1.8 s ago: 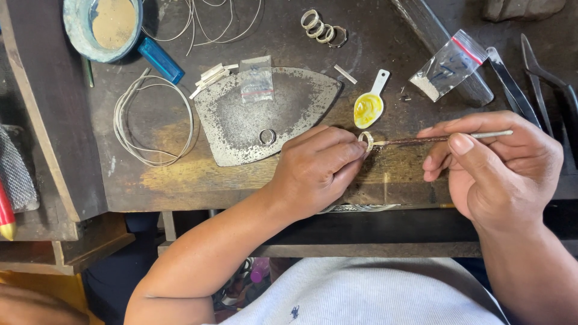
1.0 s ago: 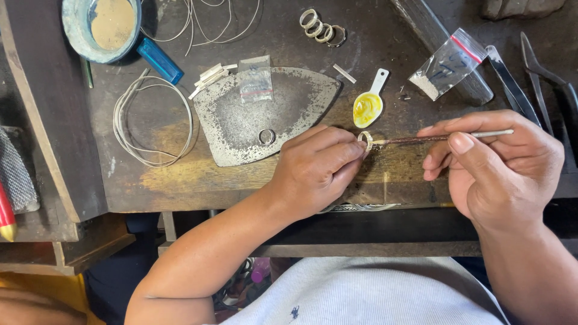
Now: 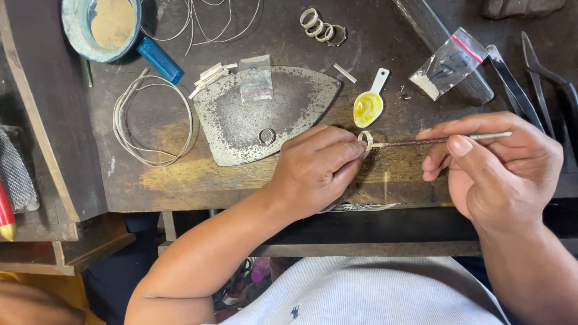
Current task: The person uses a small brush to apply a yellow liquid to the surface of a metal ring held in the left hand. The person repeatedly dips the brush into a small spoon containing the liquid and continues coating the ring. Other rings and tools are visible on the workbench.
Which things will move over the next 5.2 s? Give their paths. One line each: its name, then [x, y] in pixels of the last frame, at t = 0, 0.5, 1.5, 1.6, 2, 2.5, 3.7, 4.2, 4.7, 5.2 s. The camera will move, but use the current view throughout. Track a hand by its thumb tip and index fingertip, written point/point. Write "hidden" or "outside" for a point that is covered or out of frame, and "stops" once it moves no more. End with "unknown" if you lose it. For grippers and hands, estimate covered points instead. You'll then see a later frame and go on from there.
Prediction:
thin paintbrush: [442, 140] [457, 131] [441, 146] [439, 145] [437, 143] [439, 143] [440, 144] [441, 146] [438, 148] [467, 144]
left hand: [365, 150]/[363, 153] [366, 152]/[363, 156] [360, 161]/[362, 158] [361, 160]/[361, 157] [361, 157]/[359, 158] [360, 159]/[361, 157] stops
right hand: [451, 137]/[443, 134] [473, 125]/[462, 128] [458, 140]/[447, 145] [456, 139]/[444, 144] [451, 138]/[443, 142] [454, 139]/[447, 143] [451, 140]/[443, 141] [453, 141]/[444, 142] [451, 144]/[444, 145] [491, 136]/[468, 140]

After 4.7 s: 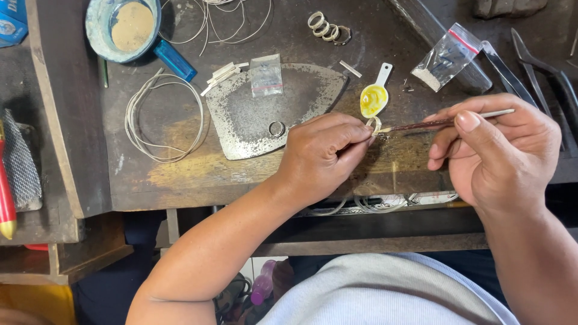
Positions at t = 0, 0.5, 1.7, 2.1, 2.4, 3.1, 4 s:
silver ring: [374, 125] [372, 127] [378, 155] [380, 154] [395, 161] [405, 150] [402, 178]
thin paintbrush: [446, 122] [473, 116] [460, 135] [437, 142] [441, 142] [443, 129] [426, 152]
left hand: [371, 138]/[371, 135] [371, 140]/[371, 139] [385, 176]/[377, 162] [386, 167]/[374, 156] [408, 175]/[392, 163] [353, 246]/[356, 236] [406, 198]/[409, 198]
right hand: [459, 115]/[451, 120] [496, 104]/[473, 113] [459, 104]/[430, 129] [404, 160]/[388, 154] [405, 160]/[394, 157] [409, 152]/[404, 155] [395, 171]/[396, 181]

